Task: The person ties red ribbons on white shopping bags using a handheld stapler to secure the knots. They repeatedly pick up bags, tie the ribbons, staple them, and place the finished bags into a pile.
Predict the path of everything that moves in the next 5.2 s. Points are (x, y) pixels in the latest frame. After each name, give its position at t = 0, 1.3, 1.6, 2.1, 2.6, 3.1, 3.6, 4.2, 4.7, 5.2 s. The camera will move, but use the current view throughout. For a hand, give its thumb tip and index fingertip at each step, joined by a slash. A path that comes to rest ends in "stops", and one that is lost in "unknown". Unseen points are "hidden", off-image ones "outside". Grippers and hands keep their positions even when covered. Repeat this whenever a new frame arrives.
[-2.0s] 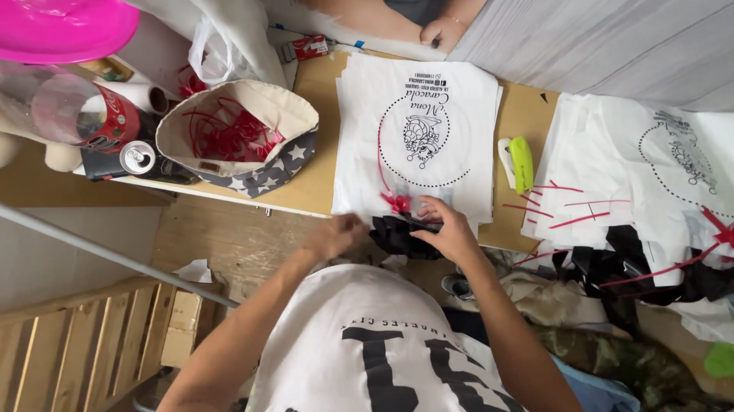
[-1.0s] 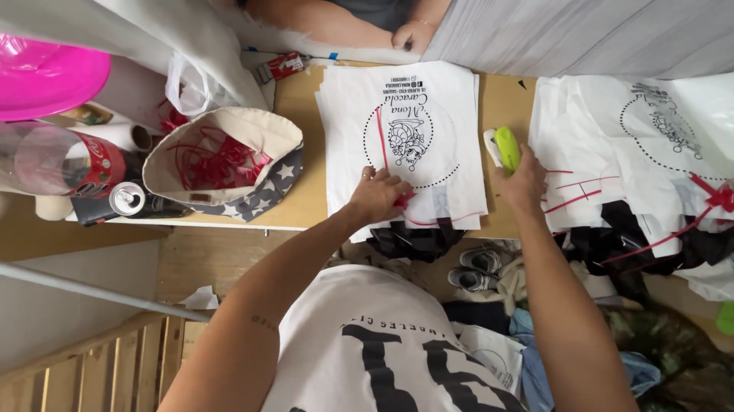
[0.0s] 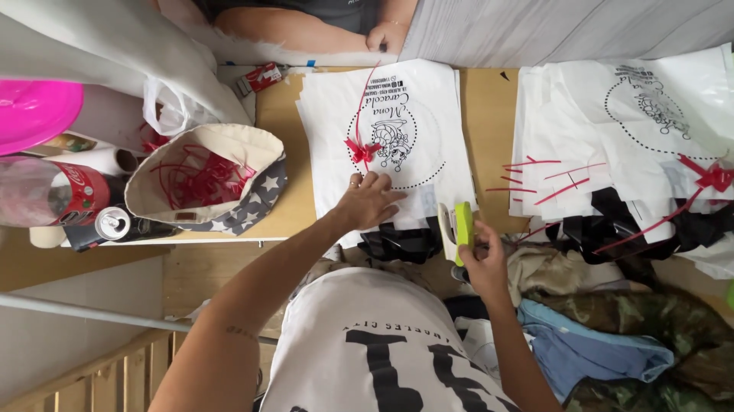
lime green and white stapler: (456, 231) (436, 227) (425, 223) (420, 214) (422, 221) (422, 221) (422, 221) (418, 216) stops
red ribbon bow: (364, 151) (364, 151) (375, 150) (377, 138) (375, 132) (384, 175) (389, 166) (392, 156) stops
left hand: (395, 210)/(402, 195) (409, 223)/(408, 217) (394, 185)/(397, 173) (381, 156)/(384, 142) (391, 150)/(385, 137) (394, 189)/(394, 184) (397, 199)/(402, 186) (405, 188)/(410, 185) stops
right hand: (463, 246)/(480, 223) (437, 247)/(444, 220) (424, 243)/(433, 209) (412, 220)/(427, 196) (400, 155)/(399, 157) (408, 156)/(407, 150) (434, 173)/(439, 163) (408, 207)/(427, 194) (403, 208)/(416, 192) (406, 210)/(419, 193)

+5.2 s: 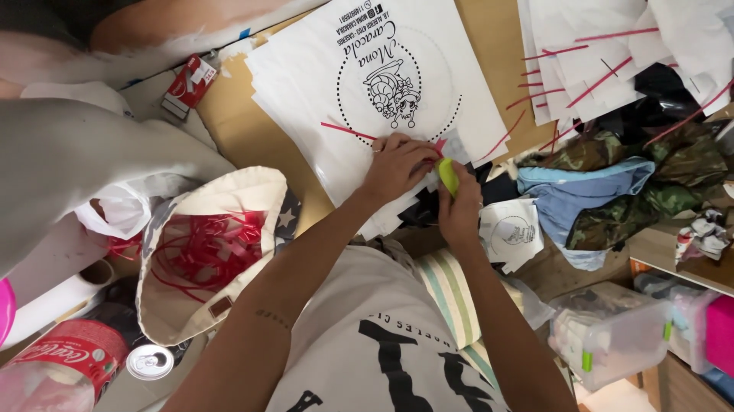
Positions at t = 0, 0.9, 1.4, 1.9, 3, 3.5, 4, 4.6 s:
lime green and white stapler: (447, 177) (432, 175) (434, 175) (429, 170) (494, 200) (553, 145) (517, 39) (517, 39)
red ribbon bow: (436, 152) (423, 158) (421, 159) (420, 159) (426, 168) (432, 180) (432, 180) (570, 172)
white printed shopping bag: (384, 96) (384, 96) (384, 96) (384, 96) (384, 96) (384, 96) (384, 96) (486, 113)
left hand: (431, 165)/(437, 155) (421, 174)/(429, 157) (423, 173)/(432, 156) (419, 176)/(427, 157) (416, 184)/(411, 174) (388, 194)/(382, 185) (362, 198)/(327, 193) (488, 175)/(467, 162)
right hand: (443, 183)/(454, 160) (430, 184)/(432, 164) (429, 183)/(432, 165) (425, 170)/(428, 169) (488, 187)/(508, 174) (549, 132)/(540, 102) (464, 106)/(478, 70) (595, 72)/(598, 64)

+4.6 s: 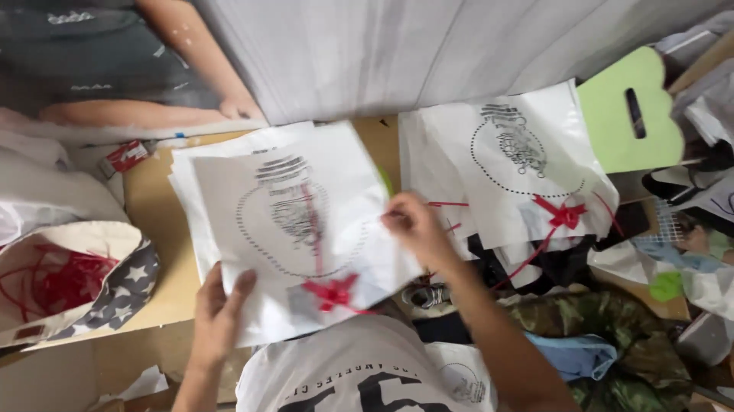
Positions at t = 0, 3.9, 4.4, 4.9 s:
white printed shopping bag: (300, 229) (389, 177) stops
left hand: (253, 273)/(255, 261) outside outside outside

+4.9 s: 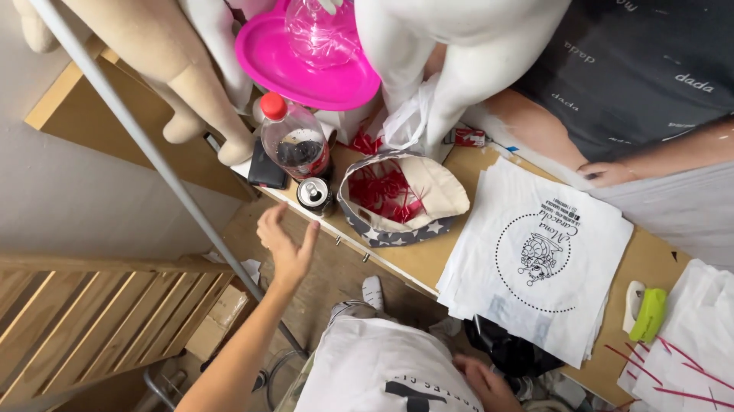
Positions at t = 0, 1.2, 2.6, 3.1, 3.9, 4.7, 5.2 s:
lime green and white stapler: (646, 314) (646, 314) (646, 314) (655, 313) (576, 360) (526, 349) (520, 324)
red ribbon bow: hidden hidden (501, 295) (542, 299) (516, 287) (520, 277) (524, 279)
left hand: (322, 220)/(288, 200) (329, 315)/(323, 322) (503, 308)/(503, 287) (546, 295)/(532, 293) (507, 331)/(510, 318) (519, 315)/(517, 313) (513, 286)/(525, 282)
right hand: (465, 361)/(454, 346) (411, 172)/(414, 164) (498, 321)/(518, 293) (643, 319)/(674, 311) (604, 372)/(627, 354) (547, 345)/(554, 343) (549, 330)/(545, 327)

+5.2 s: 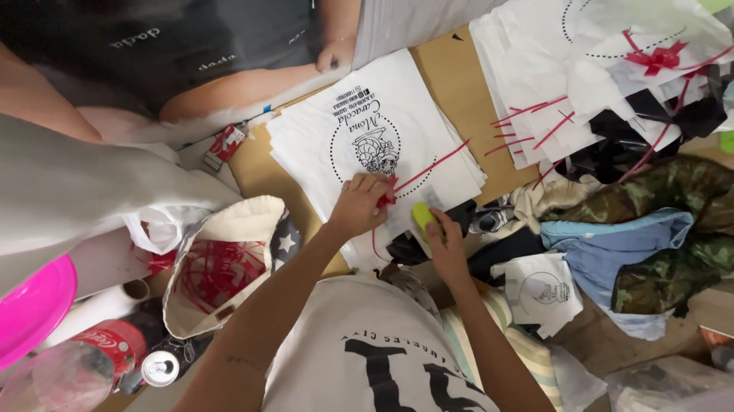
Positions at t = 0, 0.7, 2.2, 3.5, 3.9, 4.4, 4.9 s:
red ribbon bow: (387, 193) (406, 194) stops
left hand: (386, 209)/(390, 195) (408, 211)/(406, 202) (411, 215)/(415, 200) (409, 213)/(404, 200) stops
right hand: (431, 219)/(434, 209) (430, 214)/(432, 206) (414, 220)/(418, 205) (411, 217)/(417, 203) stops

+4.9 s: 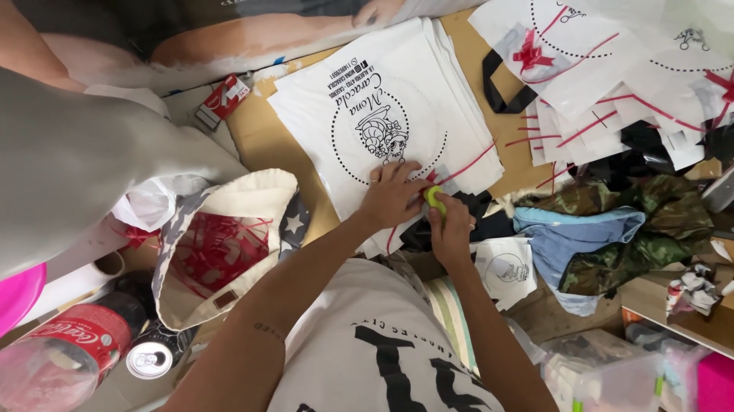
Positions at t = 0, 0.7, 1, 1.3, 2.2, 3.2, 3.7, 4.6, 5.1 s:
lime green and white stapler: (435, 200) (434, 202) (433, 202) (431, 200) (427, 200) (423, 211) (504, 218) (489, 82) (489, 82)
red ribbon bow: (530, 55) (530, 55) (530, 55) (530, 55) (530, 55) (530, 55) (530, 55) (524, 55) outside
white printed shopping bag: (564, 25) (564, 25) (564, 25) (564, 25) (564, 25) (564, 25) (564, 25) (565, 12) outside
red ribbon bow: (428, 183) (425, 182) (422, 181) (422, 181) (421, 182) (423, 187) (420, 193) (419, 211) (421, 274)
white printed shopping bag: (381, 133) (381, 133) (381, 133) (381, 133) (381, 133) (381, 133) (381, 133) (375, 160) (417, 186)
left hand: (422, 200)/(426, 184) (417, 200)/(429, 182) (420, 205)/(428, 184) (423, 205)/(429, 185) (421, 204)/(430, 181) (405, 203)/(420, 188) (408, 213)/(417, 201) (369, 231)/(361, 230) (387, 282)/(377, 284)
right hand: (433, 208)/(436, 193) (433, 209)/(435, 195) (431, 209)/(433, 194) (428, 209)/(431, 195) (424, 207)/(427, 200) (417, 213)/(427, 202) (497, 219)/(519, 198) (590, 30)/outside outside

